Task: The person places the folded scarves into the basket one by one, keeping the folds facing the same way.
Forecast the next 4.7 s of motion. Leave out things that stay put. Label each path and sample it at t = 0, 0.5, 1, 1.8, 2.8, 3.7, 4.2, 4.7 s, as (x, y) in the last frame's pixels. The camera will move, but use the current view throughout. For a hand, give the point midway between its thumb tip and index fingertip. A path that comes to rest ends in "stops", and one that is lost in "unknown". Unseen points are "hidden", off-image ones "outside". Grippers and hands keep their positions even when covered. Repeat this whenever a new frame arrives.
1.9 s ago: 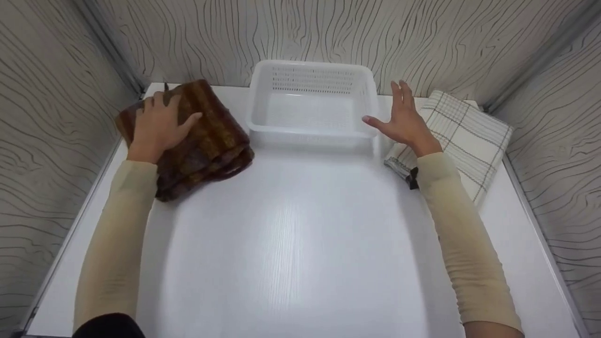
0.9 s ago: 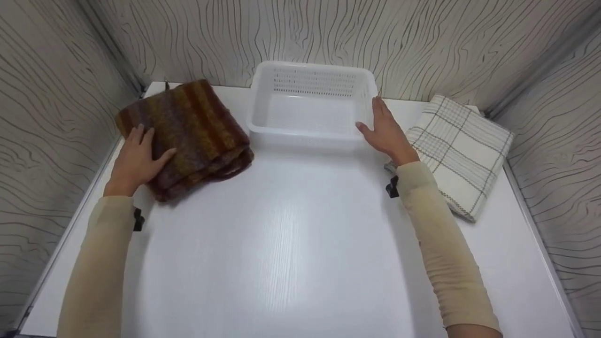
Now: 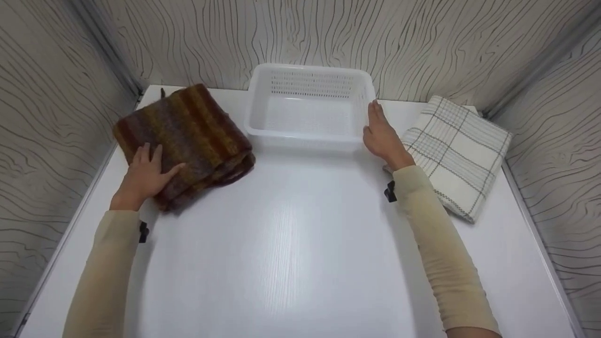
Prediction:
brown striped folded scarf: (184, 145) (189, 151) (190, 152) (195, 152) (196, 152) (205, 164) (212, 172) (214, 174)
left hand: (180, 163) (187, 170) (188, 171) (178, 136) (171, 141) (181, 157) (188, 167) (185, 164)

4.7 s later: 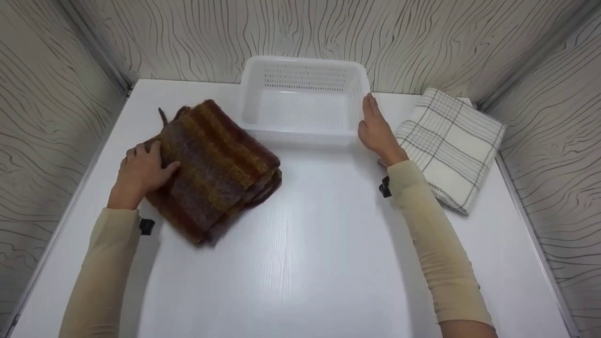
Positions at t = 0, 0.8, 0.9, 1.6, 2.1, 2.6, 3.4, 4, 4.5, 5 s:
brown striped folded scarf: (207, 170) (206, 169) (206, 170) (214, 179) (221, 185) (231, 188) (235, 191) (235, 191) (235, 192) (248, 194)
left hand: (176, 160) (168, 138) (168, 140) (172, 158) (179, 168) (189, 177) (189, 185) (188, 177) (193, 183) (203, 194)
right hand: (372, 116) (373, 116) (373, 117) (372, 116) (372, 116) (373, 115) (369, 112) (371, 118) (331, 167) (318, 178)

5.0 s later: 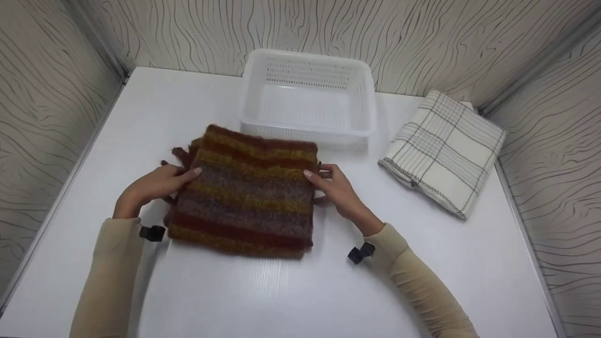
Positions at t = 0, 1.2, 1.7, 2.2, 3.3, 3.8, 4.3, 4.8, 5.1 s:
brown striped folded scarf: (247, 191) (289, 196) (291, 195) (292, 195) (306, 198) (307, 199) (301, 191) stops
left hand: (201, 189) (239, 195) (235, 180) (241, 181) (249, 167) (270, 176) (262, 165) (254, 166) (254, 168)
right hand: (318, 177) (353, 179) (361, 186) (356, 192) (369, 191) (365, 178) (366, 173) (356, 173) (368, 172)

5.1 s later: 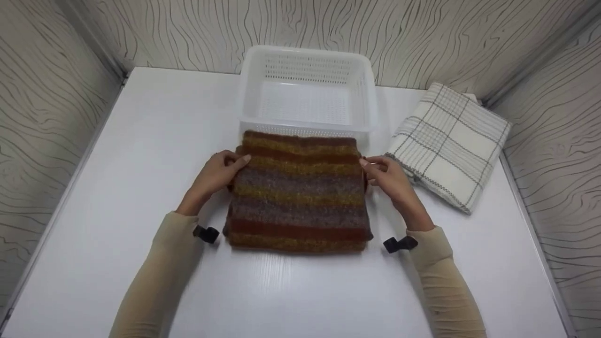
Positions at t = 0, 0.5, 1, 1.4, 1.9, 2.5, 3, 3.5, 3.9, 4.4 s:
left hand: (254, 167) (233, 178) (240, 182) (244, 180) (250, 188) (249, 189) (251, 192) (250, 193) (247, 193) (245, 191)
right hand: (369, 168) (386, 182) (374, 187) (369, 187) (372, 189) (361, 189) (361, 193) (370, 195) stops

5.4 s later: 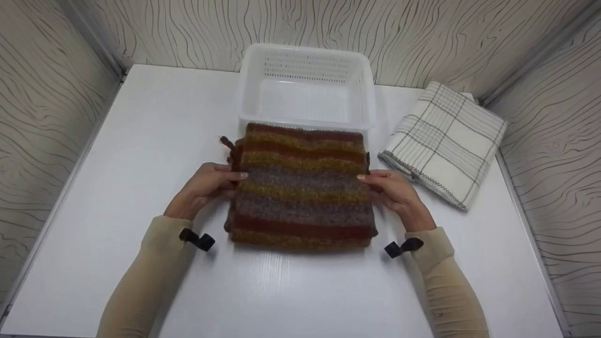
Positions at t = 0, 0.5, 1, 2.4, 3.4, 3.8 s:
brown striped folded scarf: (303, 186) (304, 183) (310, 180) (318, 150) (318, 114) (323, 97)
left hand: (255, 184) (248, 181) (253, 175) (259, 137) (263, 101) (268, 87)
right hand: (374, 188) (372, 181) (380, 173) (394, 141) (390, 113) (394, 97)

